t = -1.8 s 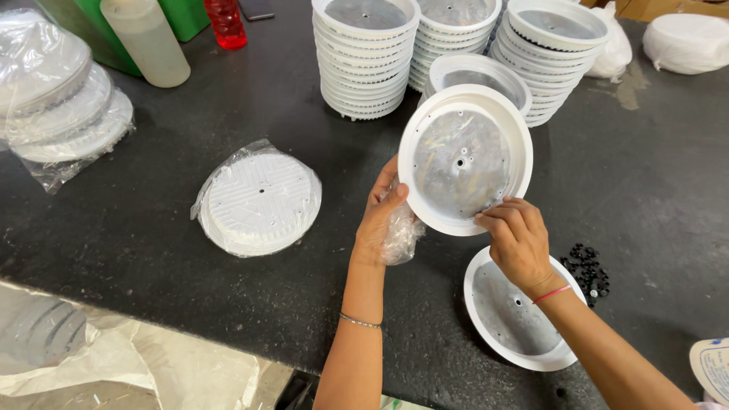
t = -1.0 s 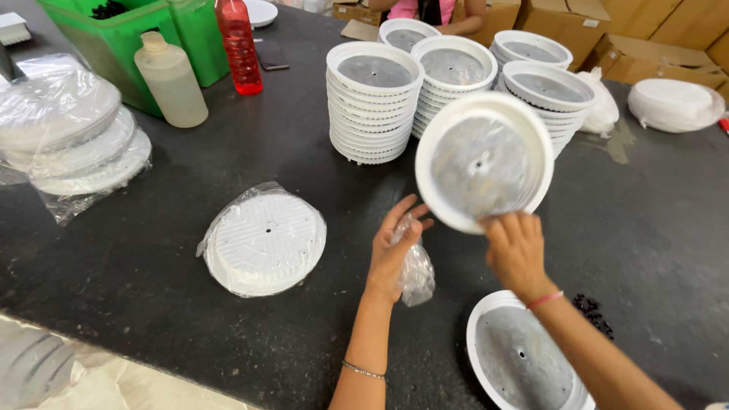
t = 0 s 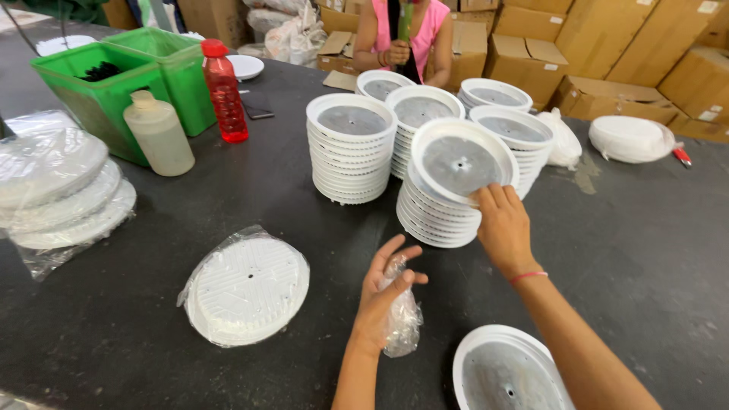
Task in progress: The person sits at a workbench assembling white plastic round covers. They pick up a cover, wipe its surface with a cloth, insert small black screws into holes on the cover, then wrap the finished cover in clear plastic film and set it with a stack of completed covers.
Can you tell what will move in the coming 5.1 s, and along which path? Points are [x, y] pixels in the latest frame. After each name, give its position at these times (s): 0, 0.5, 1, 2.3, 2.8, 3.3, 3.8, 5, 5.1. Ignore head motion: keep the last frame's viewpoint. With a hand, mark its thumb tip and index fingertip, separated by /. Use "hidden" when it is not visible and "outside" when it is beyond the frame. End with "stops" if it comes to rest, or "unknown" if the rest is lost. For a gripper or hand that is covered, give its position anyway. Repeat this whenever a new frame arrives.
white round plastic cover: [464, 163] [456, 173] [454, 186] stops
white round plastic cover: [510, 378] [510, 378] [510, 378] [465, 384] stops
small black screw plug: hidden hidden hidden [589, 407] outside [557, 403] [478, 379] hidden hidden
left hand: [414, 274]/[403, 237] [410, 272]/[402, 241] [401, 272]/[393, 247] [439, 310]/[429, 331] [440, 309]/[431, 330] [442, 309]/[432, 328] [448, 309]/[437, 328] [449, 309]/[441, 325] [448, 308]/[441, 324]
right hand: [485, 213]/[477, 200] [469, 204]/[466, 196] [514, 267]/[510, 244] outside/[593, 405] outside [558, 409]/[561, 396] [481, 389]/[480, 369] [476, 385]/[464, 311] [476, 381]/[462, 314]

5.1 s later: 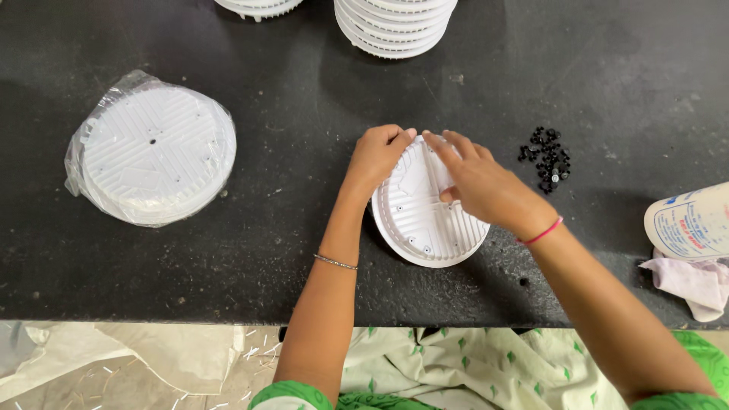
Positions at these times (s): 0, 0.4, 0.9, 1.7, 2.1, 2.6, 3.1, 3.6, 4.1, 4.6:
white round plastic cover: [432, 202] [448, 193] [487, 96] outside outside stops
crumpled clear plastic film: hidden hidden [362, 144] [362, 144] [360, 106] [339, 135] hidden hidden hidden hidden
small black screw plug: hidden [452, 209] [462, 118] outside outside hidden hidden hidden hidden hidden
left hand: [413, 131]/[407, 149] [432, 120]/[426, 145] [329, 82]/[352, 98] [338, 81]/[348, 90] [360, 125]/[343, 85] [322, 161]/[328, 129] [114, 365]/[97, 355] [184, 247]/[189, 244] [188, 246]/[196, 244] [130, 286]/[136, 285]
right hand: [445, 199]/[427, 133] [505, 159]/[486, 141] [552, 121]/[541, 104] outside [407, 116]/[407, 95] [410, 127]/[405, 125] [417, 121]/[417, 117] [428, 122]/[428, 126] [427, 122]/[427, 126] [414, 128]/[411, 129]

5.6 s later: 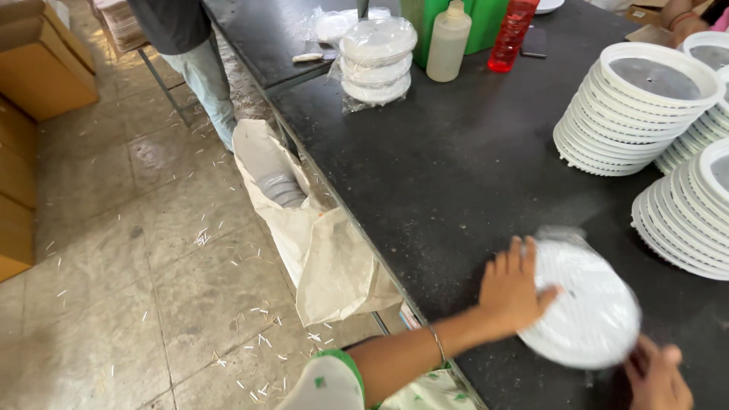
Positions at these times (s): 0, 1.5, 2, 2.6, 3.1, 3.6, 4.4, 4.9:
white round plastic cover: [575, 303] [594, 350] [590, 364] [560, 383] [531, 371] [582, 399] outside outside
clear plastic bag: [572, 295] [649, 378] [659, 405] outside outside [533, 317] [537, 337] [570, 319]
left hand: [558, 289]/[525, 237] [578, 324]/[584, 324] [597, 324]/[598, 319] outside [524, 294]/[517, 287] [494, 244]/[504, 254] [549, 355]/[549, 327] [585, 304]/[599, 305]
right hand: [666, 342]/[642, 334] outside/[654, 407] outside outside outside outside outside outside

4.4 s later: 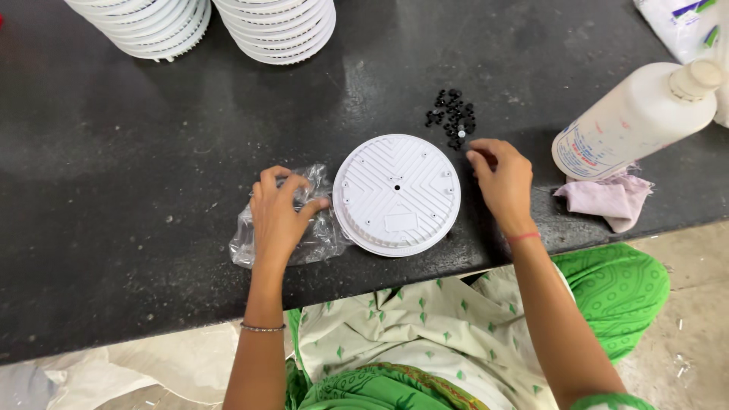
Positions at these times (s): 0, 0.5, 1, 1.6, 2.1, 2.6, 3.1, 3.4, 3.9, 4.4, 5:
white round plastic cover: [396, 194] [396, 194] [396, 194] [396, 194] [396, 194] [398, 192] [400, 192] [398, 192] [468, 192] [372, 109] [369, 102]
clear plastic bag: [290, 222] [292, 183] [295, 186] [295, 191] [297, 191] [293, 192] [290, 196] [290, 196] [288, 200] [298, 222] [307, 217]
small black screw plug: hidden [460, 154] [451, 148] [395, 182] [396, 185] [401, 184] [400, 184] [399, 185] [459, 185] [368, 114] [365, 106]
left hand: [327, 205]/[306, 190] [303, 146]/[307, 138] [309, 136]/[308, 134] [319, 129]/[313, 136] [320, 129]/[316, 137] [320, 130]/[315, 138] [328, 152]/[330, 146] [318, 168]/[339, 168] [320, 153]/[325, 136] [312, 159]/[330, 124] [330, 165]/[335, 126]
right hand: [471, 156]/[472, 149] [465, 158]/[467, 150] [458, 151]/[461, 140] [401, 188]/[395, 175] [403, 183]/[395, 160] [406, 187]/[380, 131] [405, 186]/[378, 136] [436, 175]/[446, 130] [529, 188]/[517, 186] [406, 185]/[383, 172] [397, 175]/[381, 164]

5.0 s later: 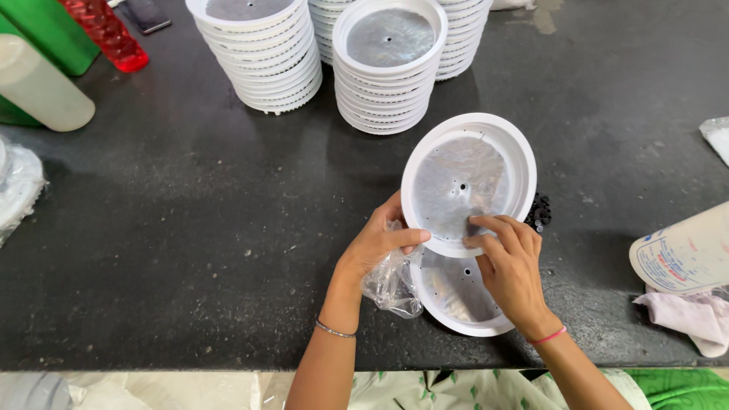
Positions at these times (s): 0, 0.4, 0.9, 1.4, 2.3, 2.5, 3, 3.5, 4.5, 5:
white round plastic cover: [468, 184] [463, 183] [459, 188] [454, 194] [413, 205] [419, 245] [482, 287] [481, 286] [494, 287] [495, 287]
white round plastic cover: [465, 285] [465, 285] [465, 285] [466, 278] [386, 222] [366, 208] stops
clear plastic bag: [392, 281] [395, 281] [390, 268] [394, 265] [346, 272] [352, 293] [433, 309] [431, 307] [442, 310] [434, 305]
small black screw plug: [462, 187] [459, 185] [455, 189] [449, 194] [407, 203] [416, 243] [478, 284] [476, 284] [487, 286] [489, 286]
pale pink cloth: [689, 318] [689, 318] [689, 318] [689, 318] [689, 318] [689, 318] [665, 314] outside hidden hidden
white plastic bottle with printed label: [683, 249] [683, 249] [683, 249] [683, 249] [683, 249] [683, 249] [683, 249] [683, 249] outside outside
left hand: [427, 236]/[432, 200] [426, 235]/[429, 194] [410, 212]/[418, 189] [400, 206]/[411, 183] [338, 192]/[362, 184] [357, 211]/[376, 209] [449, 243]/[462, 240] [447, 244]/[460, 244] [454, 244]/[467, 245] [447, 230]/[465, 242]
right hand: [481, 255]/[470, 242] [481, 253]/[467, 239] [483, 262]/[500, 225] [510, 312]/[514, 288] [429, 278]/[423, 261] [489, 289]/[488, 270] [666, 317]/[688, 298] outside outside unknown

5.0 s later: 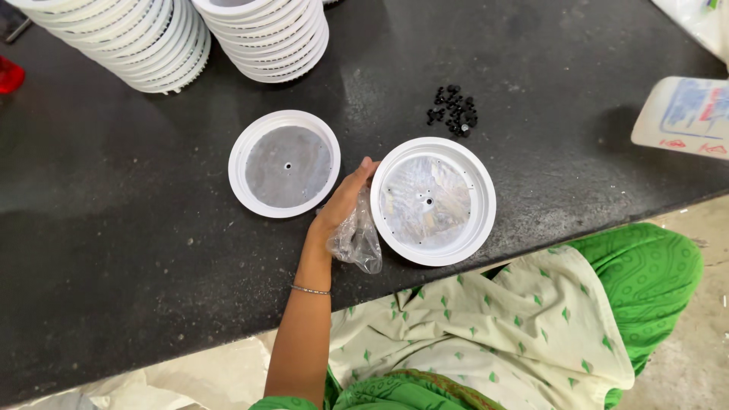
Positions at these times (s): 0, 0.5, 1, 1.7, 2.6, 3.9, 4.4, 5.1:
white round plastic cover: [433, 202] [432, 202] [438, 203] [449, 193] [457, 191] hidden hidden [469, 187]
clear plastic bag: [357, 237] [358, 244] [375, 245] stops
small black screw plug: [429, 202] [428, 203] [437, 202] [447, 193] hidden hidden hidden hidden
pale pink cloth: hidden hidden [496, 159] [501, 120] [505, 134] hidden hidden [522, 129]
left hand: [369, 160]/[398, 166] [396, 190]/[394, 164] [394, 186]/[391, 158] [420, 194]/[434, 155] [420, 197]/[437, 158] [447, 175]/[450, 151] [448, 179]/[449, 157] [438, 213]/[448, 168]

